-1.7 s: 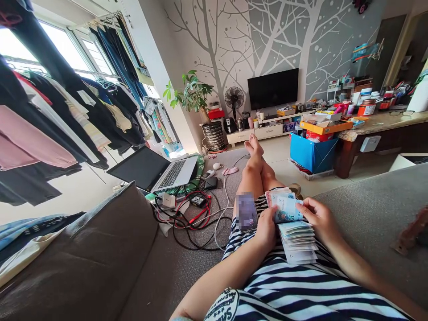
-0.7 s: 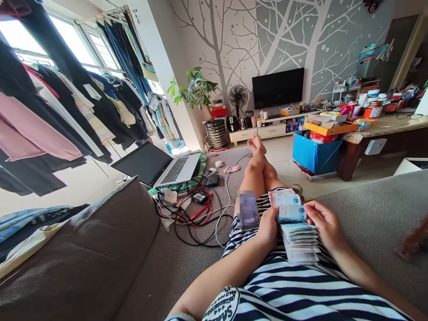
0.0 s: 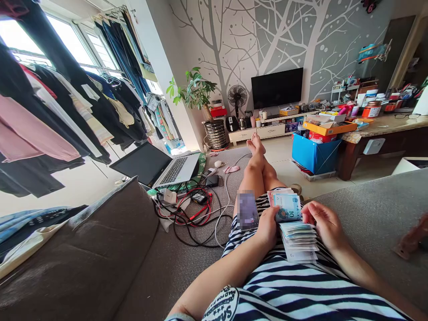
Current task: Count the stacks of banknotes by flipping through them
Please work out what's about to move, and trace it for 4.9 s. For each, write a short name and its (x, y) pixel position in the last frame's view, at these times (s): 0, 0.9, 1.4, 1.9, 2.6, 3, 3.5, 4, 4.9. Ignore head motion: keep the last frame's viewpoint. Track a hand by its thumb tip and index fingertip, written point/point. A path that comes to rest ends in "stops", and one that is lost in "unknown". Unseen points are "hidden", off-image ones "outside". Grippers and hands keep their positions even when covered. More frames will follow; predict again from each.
right hand: (308, 205)/(304, 217) (300, 206)/(302, 215) (299, 206)/(301, 214) (299, 208)/(301, 216) (297, 214)/(303, 219) (294, 210)/(302, 216) (295, 205)/(303, 216) (297, 205)/(301, 212) (299, 206)/(301, 211)

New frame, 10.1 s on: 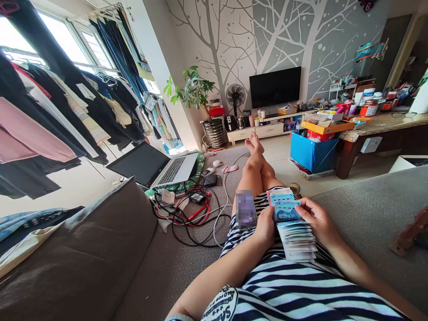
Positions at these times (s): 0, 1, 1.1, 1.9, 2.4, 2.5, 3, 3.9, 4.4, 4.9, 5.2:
right hand: (295, 205)/(295, 211) (300, 205)/(299, 217) (303, 204)/(298, 216) (295, 203)/(301, 215) (296, 204)/(297, 207) (297, 204)/(299, 209) (299, 204)/(299, 212) (297, 206)/(303, 211) (304, 204)/(302, 214) (294, 204)/(302, 214) (297, 204)/(300, 213)

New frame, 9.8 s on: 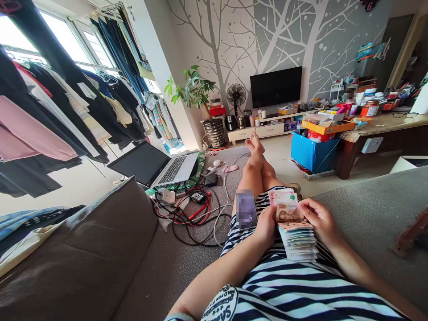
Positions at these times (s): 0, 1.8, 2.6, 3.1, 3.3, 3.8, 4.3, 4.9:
right hand: (298, 206)/(298, 213) (302, 204)/(303, 215) (303, 204)/(302, 212) (303, 203)/(306, 217) (299, 203)/(304, 213) (301, 202)/(305, 214) (301, 203)/(301, 211) (302, 204)/(299, 210)

